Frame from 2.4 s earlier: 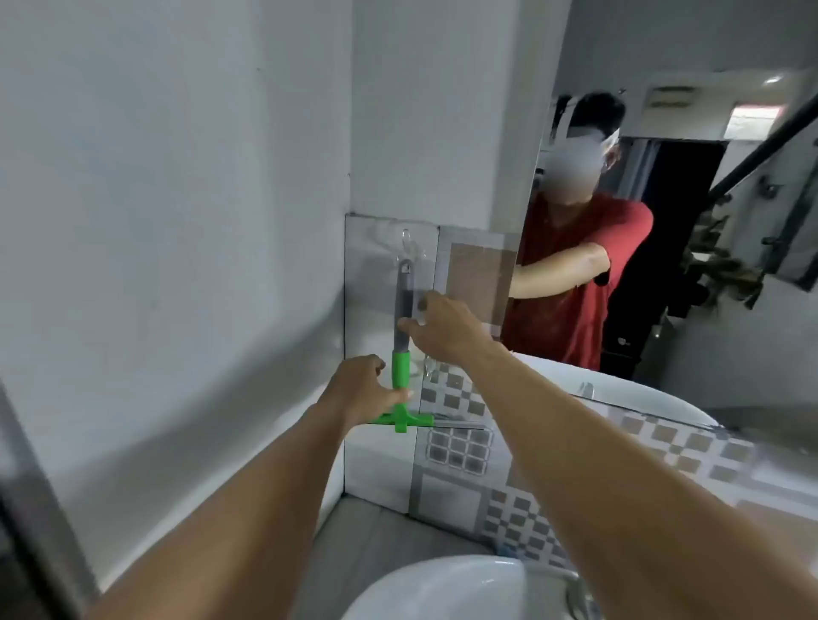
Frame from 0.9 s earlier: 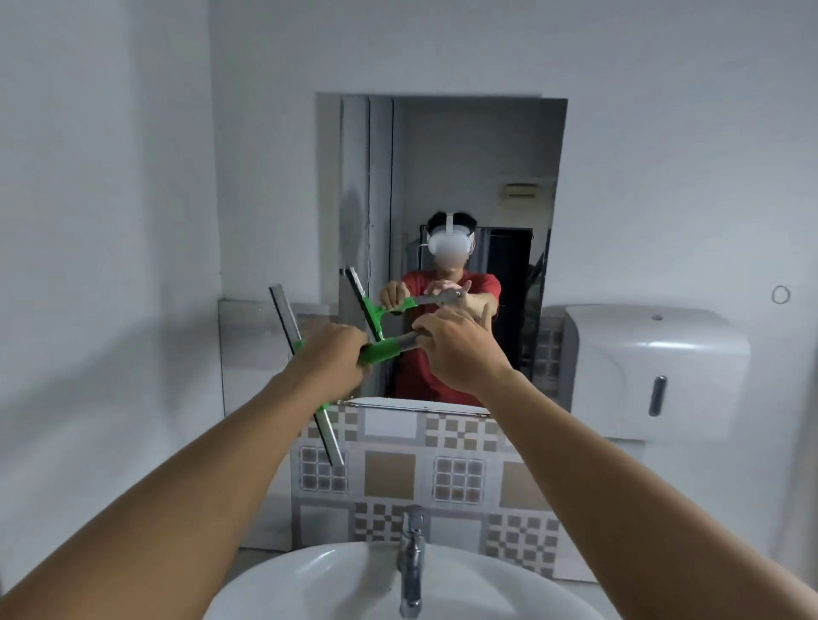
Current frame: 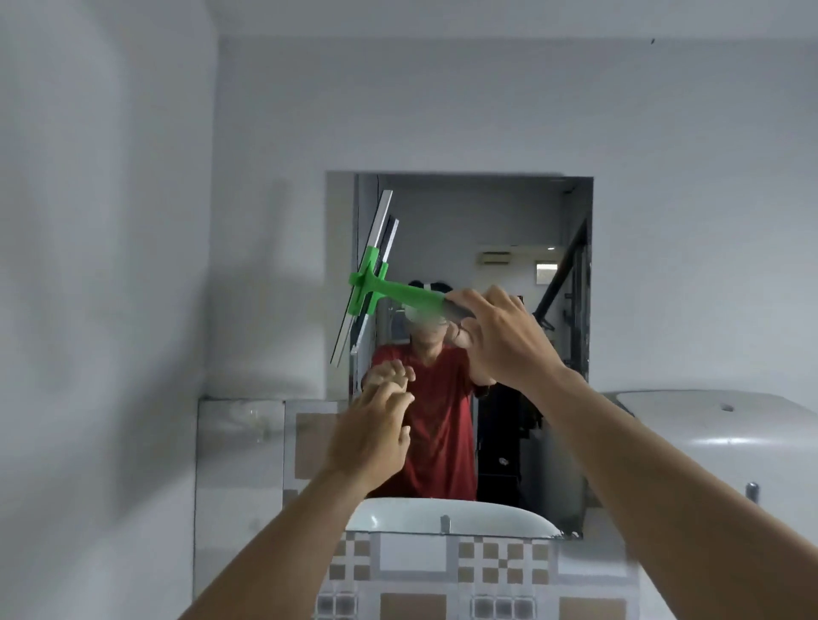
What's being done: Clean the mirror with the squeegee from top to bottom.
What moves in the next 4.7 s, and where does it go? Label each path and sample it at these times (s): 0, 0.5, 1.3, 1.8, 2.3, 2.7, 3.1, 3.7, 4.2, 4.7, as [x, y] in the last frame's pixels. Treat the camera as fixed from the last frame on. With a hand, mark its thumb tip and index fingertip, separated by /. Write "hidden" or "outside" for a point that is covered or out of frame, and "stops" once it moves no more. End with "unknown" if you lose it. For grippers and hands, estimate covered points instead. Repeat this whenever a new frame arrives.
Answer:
green and grey squeegee: [403, 294] [400, 259] [406, 254] [472, 251] [536, 246] [543, 270] [537, 298] [440, 344] [459, 344] [507, 340]
left hand: [408, 425]/[412, 391] [408, 400]/[409, 341] [407, 413]/[397, 357] [405, 418]/[395, 361] [403, 423]/[395, 363] [399, 418]/[396, 365] [392, 413]/[390, 364] [384, 424]/[389, 369] [376, 405]/[378, 385] [377, 413]/[381, 378]
right hand: [469, 317]/[451, 290] [468, 275]/[429, 238] [473, 257]/[429, 225] [543, 274]/[506, 234] [597, 293]/[579, 243] [577, 343]/[576, 284] [539, 373]/[555, 305] [420, 401]/[454, 353] [495, 429]/[485, 352] [575, 402]/[537, 337]

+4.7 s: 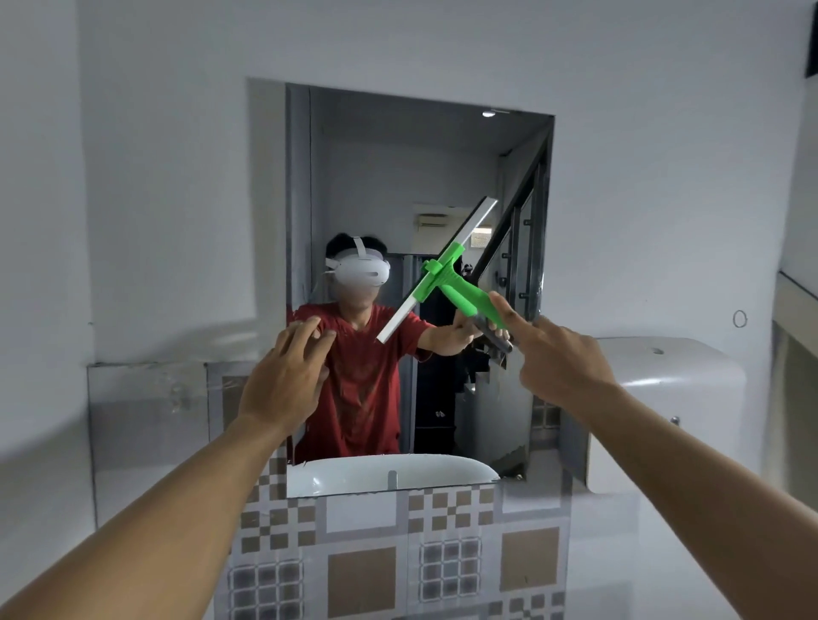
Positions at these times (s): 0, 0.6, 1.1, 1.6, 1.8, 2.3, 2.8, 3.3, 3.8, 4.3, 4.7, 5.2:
green and grey squeegee: [465, 289] [474, 338] [398, 359] [353, 362] [357, 378] [422, 371] [494, 383] [477, 433] [383, 463] [367, 473] [368, 483] [384, 479]
left hand: [321, 373]/[325, 334] [329, 229]/[341, 184] [330, 225]/[348, 185] [329, 225]/[348, 185] [328, 225]/[346, 186] [334, 262]/[336, 214] [345, 320]/[353, 262] [343, 320]/[353, 260] [344, 319]/[354, 260] [344, 320]/[351, 259] [341, 320]/[344, 269] [341, 319]/[345, 269]
right hand: [532, 352]/[497, 285] [453, 421]/[488, 349] [343, 408]/[407, 369] [392, 447]/[371, 370] [416, 430]/[377, 374] [498, 403]/[449, 363] [531, 467]/[521, 393] [462, 513]/[495, 447] [329, 534]/[390, 484] [368, 573]/[391, 486] [403, 565]/[390, 488] [450, 517]/[413, 467]

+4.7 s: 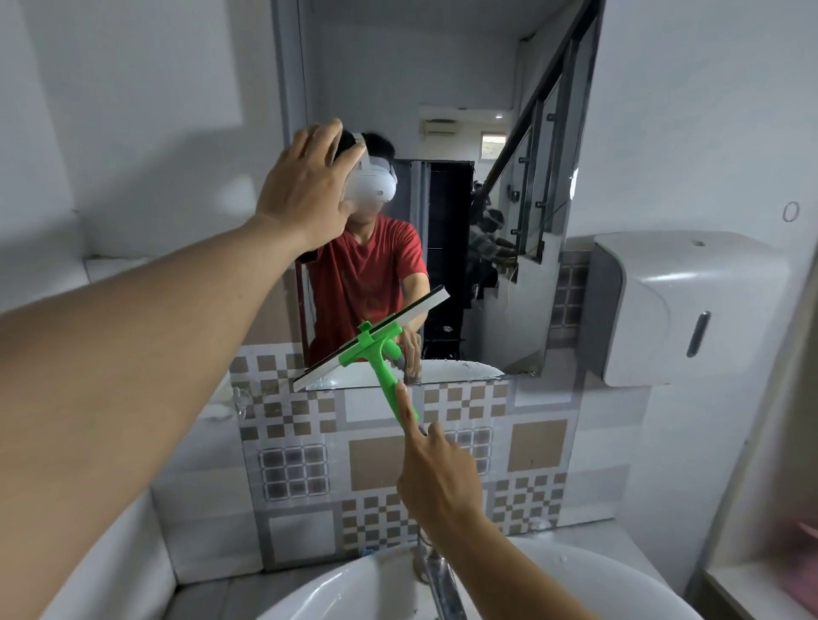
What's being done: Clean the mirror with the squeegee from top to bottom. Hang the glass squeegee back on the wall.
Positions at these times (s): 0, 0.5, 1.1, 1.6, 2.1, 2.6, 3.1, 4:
green and grey squeegee: [386, 373] [402, 371] [476, 367] [500, 382] [499, 403] [500, 426] [518, 451] [671, 476]
left hand: [350, 207]/[351, 145] [350, 206]/[352, 145] [386, 278]/[387, 214] [379, 311]/[396, 255] [382, 315]/[397, 254] [387, 320]/[398, 253] [387, 326]/[398, 256] [665, 478]/[667, 485]
right hand: [421, 446]/[409, 378] [467, 406]/[431, 359] [536, 416]/[509, 366] [537, 459]/[529, 390] [513, 488]/[522, 416] [508, 513]/[521, 438] [534, 550]/[540, 463] [744, 495]/[738, 477]

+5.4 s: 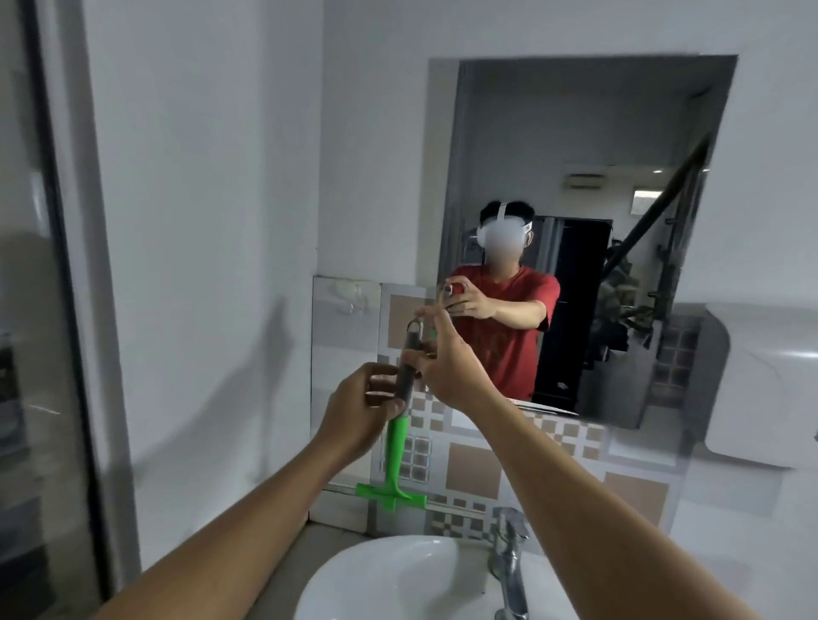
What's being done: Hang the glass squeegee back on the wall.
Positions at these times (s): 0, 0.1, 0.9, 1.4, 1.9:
green and grey squeegee: [396, 445] [383, 430] [355, 383] stops
left hand: [401, 403]/[398, 376] [388, 391]/[384, 367] [358, 343]/[358, 324] stops
right hand: [409, 354]/[414, 319] [392, 346]/[400, 316] [364, 324]/[364, 302] stops

